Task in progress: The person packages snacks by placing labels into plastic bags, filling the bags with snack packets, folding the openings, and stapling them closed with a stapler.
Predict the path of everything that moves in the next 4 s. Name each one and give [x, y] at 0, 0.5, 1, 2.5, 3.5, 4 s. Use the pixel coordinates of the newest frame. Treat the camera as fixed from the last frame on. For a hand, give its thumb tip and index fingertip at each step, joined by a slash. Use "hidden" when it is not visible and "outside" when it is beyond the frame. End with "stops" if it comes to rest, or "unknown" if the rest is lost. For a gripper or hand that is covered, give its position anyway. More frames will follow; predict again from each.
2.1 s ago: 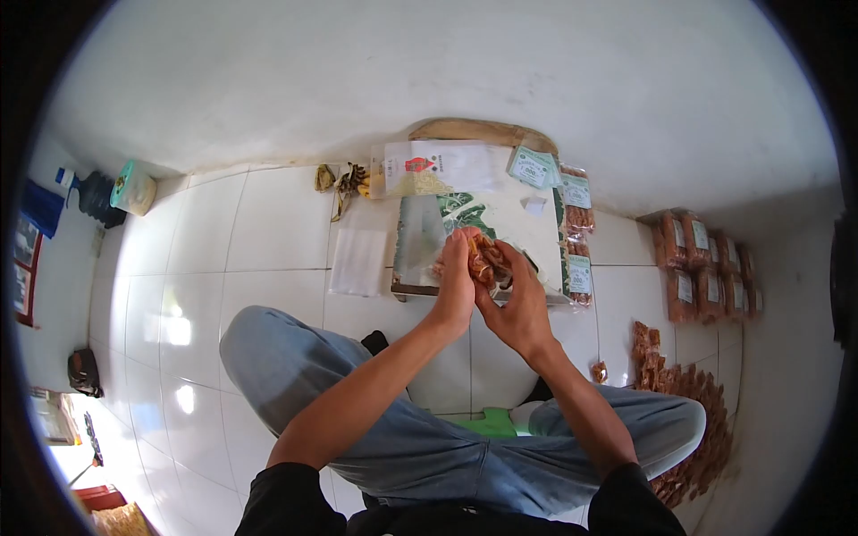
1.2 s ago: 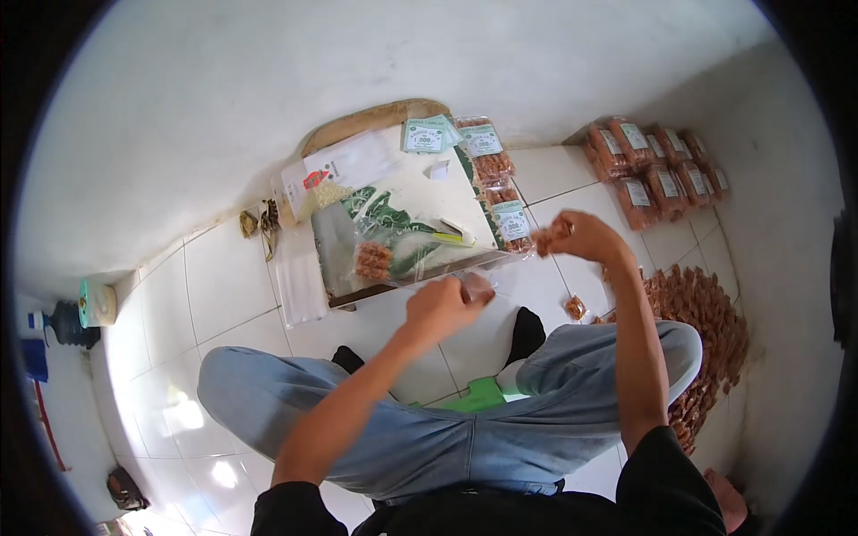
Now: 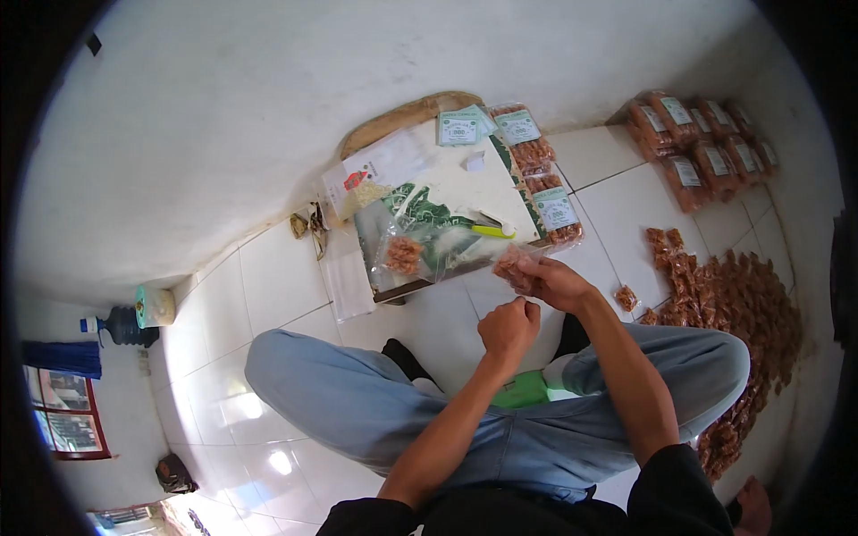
clear plastic bag: [456, 261] [445, 258] [450, 258] [458, 252] [441, 251] [442, 249]
bunch of small brown snack packets: [517, 269] [460, 256] [454, 251] [445, 255] [418, 248] [417, 243]
left hand: [528, 304]/[522, 313] [528, 305]/[518, 316] [427, 239]/[425, 231] [454, 261]/[442, 222] [401, 237]/[394, 228] [423, 264]/[406, 235]
right hand: [523, 262]/[506, 264] [463, 271]/[466, 244] [459, 264]/[459, 238] [444, 248]/[436, 233] [428, 241]/[431, 249] [437, 254]/[429, 244]

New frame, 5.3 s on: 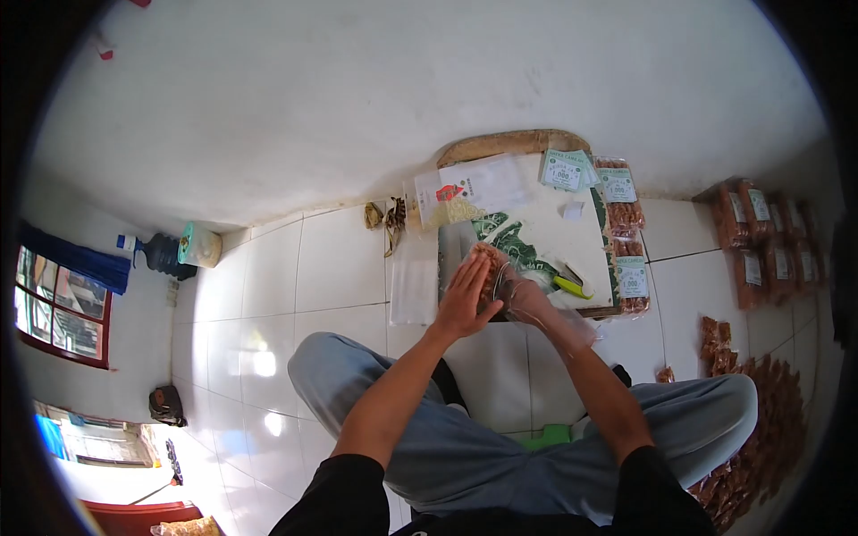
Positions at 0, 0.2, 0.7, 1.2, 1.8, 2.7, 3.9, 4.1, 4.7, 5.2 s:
clear plastic bag: [515, 287] [512, 289] [503, 293] stops
bunch of small brown snack packets: [492, 271] [484, 276] [479, 276] [477, 274] [477, 272] stops
left hand: [497, 300]/[486, 260] [454, 282]/[423, 273] [477, 293]/[456, 295] [480, 296]/[459, 291] [472, 293]/[456, 287] [477, 295]/[470, 300] [481, 309]/[486, 318] [486, 309]/[488, 320] [484, 310]/[482, 312] [479, 306]/[480, 310]
right hand: [507, 295]/[502, 260] [511, 291]/[505, 284] [495, 294]/[495, 283] [489, 288]/[494, 290] [490, 295]/[488, 293] [489, 293]/[492, 292] [488, 298]/[490, 293] [493, 298]/[492, 278] [494, 292]/[488, 268] [488, 289]/[488, 285]

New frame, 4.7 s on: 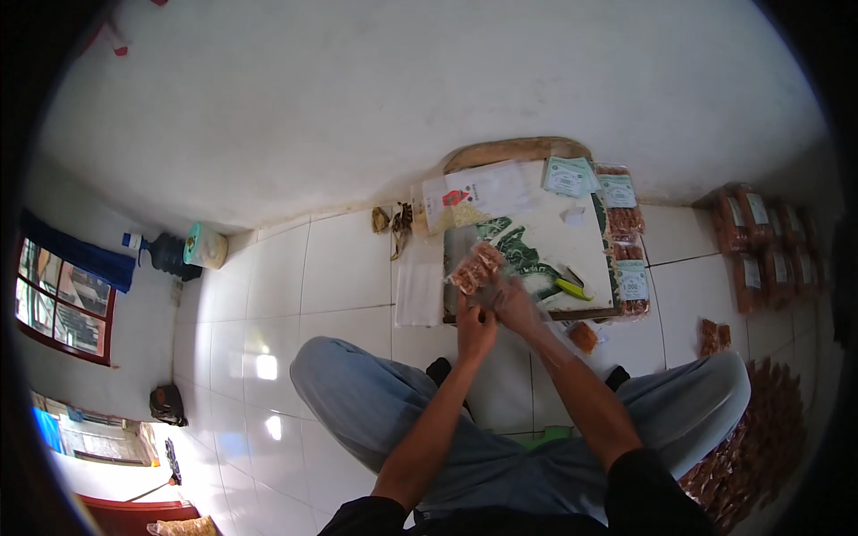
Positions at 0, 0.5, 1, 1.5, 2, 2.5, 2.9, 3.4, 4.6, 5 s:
clear plastic bag: [501, 293] [500, 292] [508, 290] [518, 291] [520, 284] stops
bunch of small brown snack packets: hidden hidden hidden hidden hidden hidden hidden hidden [666, 355] [583, 277]
left hand: [488, 310]/[486, 313] [483, 307]/[484, 311] [500, 289]/[502, 255] [503, 322]/[519, 256] [503, 328]/[518, 255] [501, 324]/[517, 255] [517, 316]/[528, 239] [516, 328]/[529, 250] [510, 338]/[502, 265] [541, 289]/[534, 263]
right hand: [498, 293]/[492, 270] [493, 290]/[493, 286] [551, 340]/[530, 320] [572, 359]/[574, 352] [674, 396]/[693, 391] [695, 366]/[710, 363] [692, 360]/[710, 349] [694, 356]/[705, 348] [656, 344]/[665, 338] [572, 290]/[591, 227]

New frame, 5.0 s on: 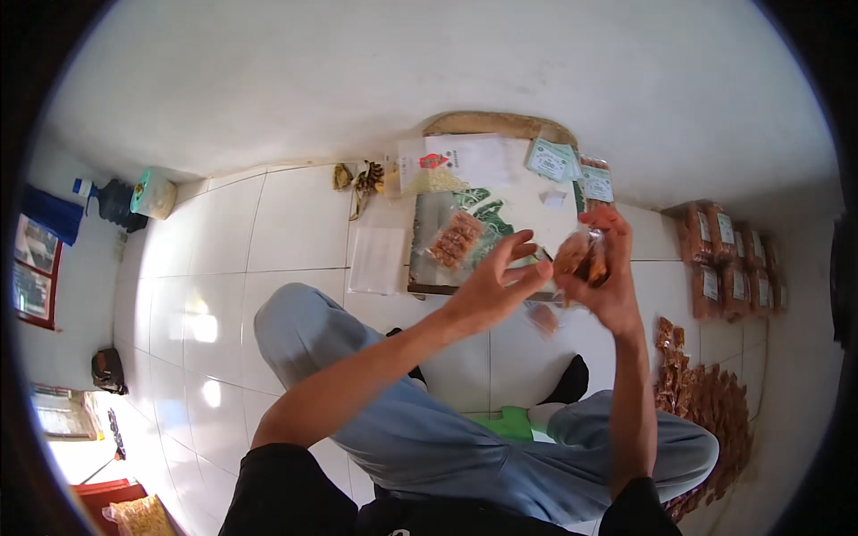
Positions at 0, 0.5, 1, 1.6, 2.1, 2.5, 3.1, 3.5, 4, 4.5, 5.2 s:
bunch of small brown snack packets: [583, 259] [519, 289] [482, 296] [469, 271] [487, 276] [490, 285] [489, 299] [513, 321] [618, 332] [585, 328] [552, 312]
left hand: [548, 264]/[529, 237] [456, 237]/[521, 246] [484, 272]/[496, 277] [444, 236]/[473, 240] [447, 238]/[488, 247] [491, 255]/[480, 255] [481, 250]/[487, 273] [515, 276]/[506, 298] [561, 340]/[539, 346] [557, 338]/[542, 339] [550, 340]/[543, 344]
right hand: [569, 270]/[599, 211] [490, 314]/[543, 217] [520, 238]/[500, 233] [487, 282]/[492, 244] [476, 312]/[505, 248] [490, 317]/[500, 261] [483, 330]/[493, 285] [499, 342]/[525, 292] [606, 345]/[626, 317] [573, 340]/[595, 315] [555, 320]/[549, 302]

